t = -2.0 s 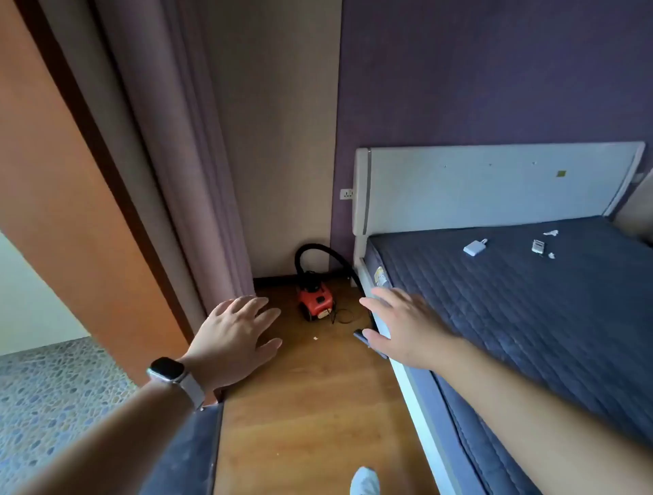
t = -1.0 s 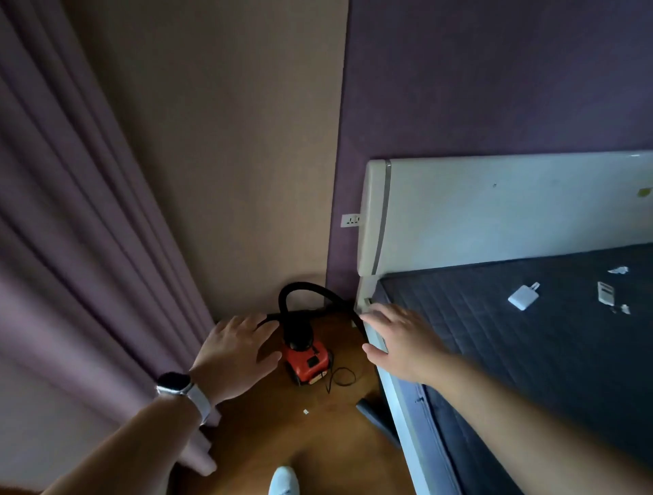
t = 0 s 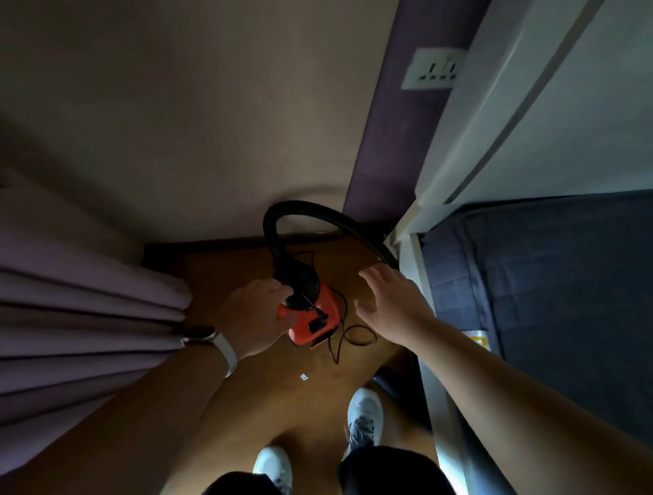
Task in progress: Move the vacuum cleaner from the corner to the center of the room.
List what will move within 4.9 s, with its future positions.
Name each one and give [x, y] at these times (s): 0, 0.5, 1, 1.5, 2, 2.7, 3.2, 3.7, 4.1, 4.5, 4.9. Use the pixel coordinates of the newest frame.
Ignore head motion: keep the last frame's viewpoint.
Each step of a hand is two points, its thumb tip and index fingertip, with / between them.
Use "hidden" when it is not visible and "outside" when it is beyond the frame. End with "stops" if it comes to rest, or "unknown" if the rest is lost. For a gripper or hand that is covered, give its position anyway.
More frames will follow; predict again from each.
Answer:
red canister vacuum cleaner: [308, 306] [308, 306] [311, 305] [303, 307] [275, 314] [202, 303] outside hidden hidden hidden hidden
black vacuum hose with floor nozzle: [347, 225] [347, 225] [340, 226] [330, 230] [318, 199] outside hidden hidden hidden hidden hidden
black power plug with cord: [319, 316] [319, 316] [319, 316] [313, 323] [284, 335] [150, 423] hidden hidden hidden hidden hidden
left hand: [296, 309]/[292, 287] [302, 284]/[293, 274] [305, 284]/[297, 278] [301, 285]/[294, 283] [273, 282]/[266, 276] [159, 218]/[154, 226] unknown
right hand: [354, 298]/[360, 267] [354, 258]/[364, 234] [357, 260]/[365, 245] [342, 263]/[346, 256] [332, 254]/[335, 242] [400, 67]/[447, 15] unknown

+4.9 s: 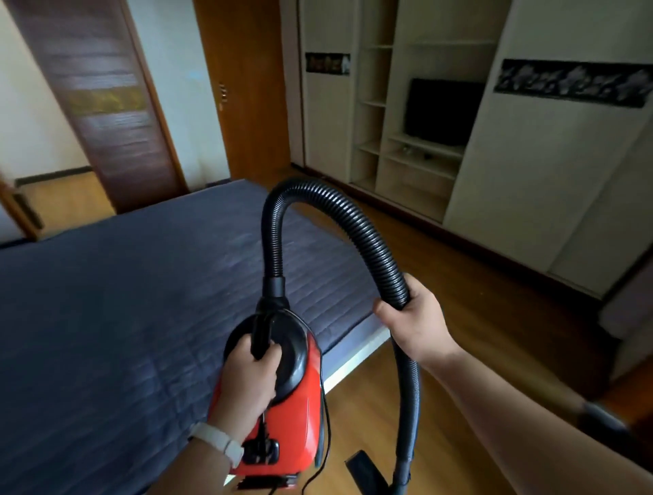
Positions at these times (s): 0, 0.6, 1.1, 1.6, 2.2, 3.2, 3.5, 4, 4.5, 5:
red canister vacuum cleaner: [278, 393] [324, 300] [384, 262] [439, 224] [455, 192] [461, 155] [438, 153] [412, 135] [389, 125] [364, 120]
black vacuum hose with floor nozzle: [372, 248] [438, 210] [485, 192] [532, 159] [525, 142] [494, 113] [469, 112] [439, 96] [402, 94] [368, 91]
black power plug with cord: [261, 447] [306, 338] [361, 296] [411, 252] [434, 216] [449, 175] [430, 171] [405, 151] [385, 138] [364, 131]
left hand: [274, 346]/[272, 355] [334, 271]/[333, 275] [390, 242]/[388, 245] [443, 202]/[442, 205] [459, 178]/[458, 181] [457, 144]/[457, 144] [435, 143]/[434, 145] [409, 126]/[408, 129] [384, 118]/[384, 119] [358, 113]/[358, 113]
right hand: [376, 308]/[385, 300] [426, 253]/[433, 248] [474, 226]/[481, 225] [520, 193]/[529, 188] [518, 166]/[523, 164] [493, 128]/[496, 124] [469, 125]/[471, 124] [438, 110]/[441, 108] [403, 105]/[405, 105] [371, 100]/[372, 101]

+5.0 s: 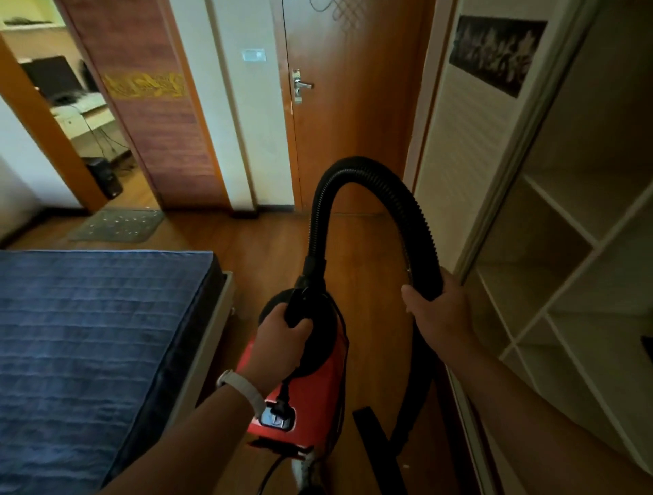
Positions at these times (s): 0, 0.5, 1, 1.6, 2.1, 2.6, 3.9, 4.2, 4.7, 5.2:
red canister vacuum cleaner: [299, 369] [268, 238] [244, 192] [229, 150] [191, 136] [168, 127] [74, 124] [47, 128] outside outside
black vacuum hose with floor nozzle: [416, 235] [334, 147] [293, 123] [259, 89] [214, 82] [184, 77] [68, 77] [38, 82] outside outside
black power plug with cord: [281, 410] [256, 259] [237, 204] [224, 160] [190, 145] [169, 135] [79, 130] [53, 133] [5, 134] outside
left hand: [306, 320]/[305, 320] [271, 214]/[270, 215] [244, 174]/[242, 173] [223, 135]/[221, 135] [187, 124]/[185, 125] [160, 116]/[159, 116] [60, 115]/[59, 115] [32, 119]/[31, 121] outside outside
right hand: [406, 287]/[410, 288] [330, 182]/[333, 185] [293, 147]/[296, 148] [262, 108]/[264, 106] [219, 100]/[220, 94] [190, 93]/[191, 89] [82, 94]/[84, 92] [53, 98]/[55, 96] [8, 105]/[11, 105] outside

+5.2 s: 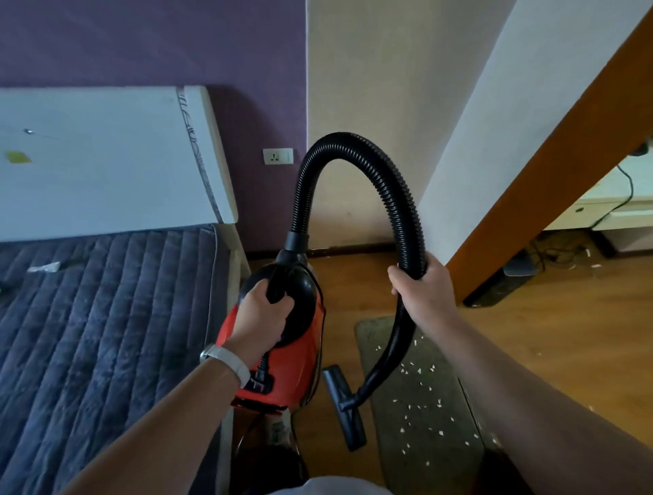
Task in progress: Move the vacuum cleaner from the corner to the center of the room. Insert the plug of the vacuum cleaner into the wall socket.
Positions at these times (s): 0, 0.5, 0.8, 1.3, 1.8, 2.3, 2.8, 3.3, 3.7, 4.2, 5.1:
red canister vacuum cleaner: [279, 335] [283, 264] [306, 253] [327, 246] [322, 256] [323, 262] [327, 267] [335, 281] stops
black vacuum hose with floor nozzle: [403, 212] [374, 125] [406, 121] [418, 137] [393, 184] [377, 219] [389, 244] [386, 246] [381, 241] [371, 238] [371, 238]
black power plug with cord: [260, 380] [264, 263] [293, 244] [323, 229] [316, 249] hidden hidden hidden hidden [327, 270] [319, 256]
left hand: [286, 295]/[286, 295] [297, 224]/[297, 222] [322, 211]/[321, 209] [352, 202]/[350, 202] [340, 230]/[336, 232] [336, 245]/[333, 246] [344, 256]/[340, 258] [347, 261]/[344, 262] [351, 258]/[348, 259] [341, 260]/[336, 259] [328, 253]/[326, 255]
right hand: [389, 272]/[397, 272] [381, 201]/[387, 195] [397, 192]/[402, 186] [404, 193]/[410, 189] [392, 216]/[396, 214] [386, 233]/[391, 232] [393, 259]/[398, 260] [390, 263]/[393, 263] [386, 256]/[392, 255] [374, 248]/[377, 243] [332, 256]/[335, 258]

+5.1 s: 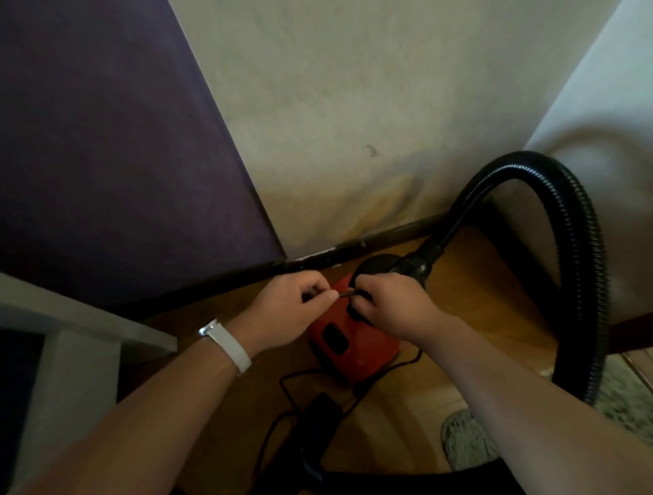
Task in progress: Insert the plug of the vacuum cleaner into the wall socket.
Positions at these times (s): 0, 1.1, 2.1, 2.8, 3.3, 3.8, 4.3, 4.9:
black power plug with cord: [311, 295] [75, 95] outside outside outside outside outside outside
left hand: [334, 291]/[331, 303] [76, 103]/[87, 109] outside outside outside outside outside outside
right hand: [349, 295]/[362, 300] [170, 218]/[193, 251] outside/[37, 60] outside/[50, 43] outside/[21, 27] outside/[31, 30] outside/[51, 39] [45, 3]/[86, 61]

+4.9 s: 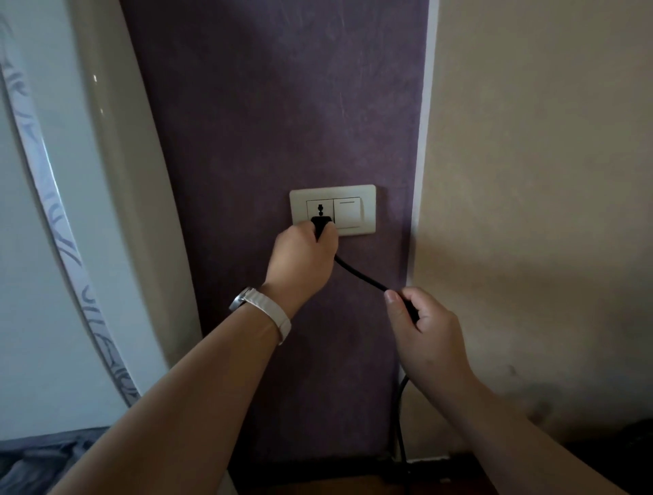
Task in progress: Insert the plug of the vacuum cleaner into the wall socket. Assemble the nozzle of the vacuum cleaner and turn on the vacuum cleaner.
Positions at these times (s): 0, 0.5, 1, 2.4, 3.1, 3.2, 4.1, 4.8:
black power plug with cord: [321, 225] [320, 222] [367, 350] [367, 350] hidden hidden hidden hidden
left hand: [329, 220]/[318, 250] [386, 339]/[377, 344] outside outside outside outside unknown
right hand: [388, 294]/[392, 320] [389, 336]/[391, 337] outside outside outside outside unknown

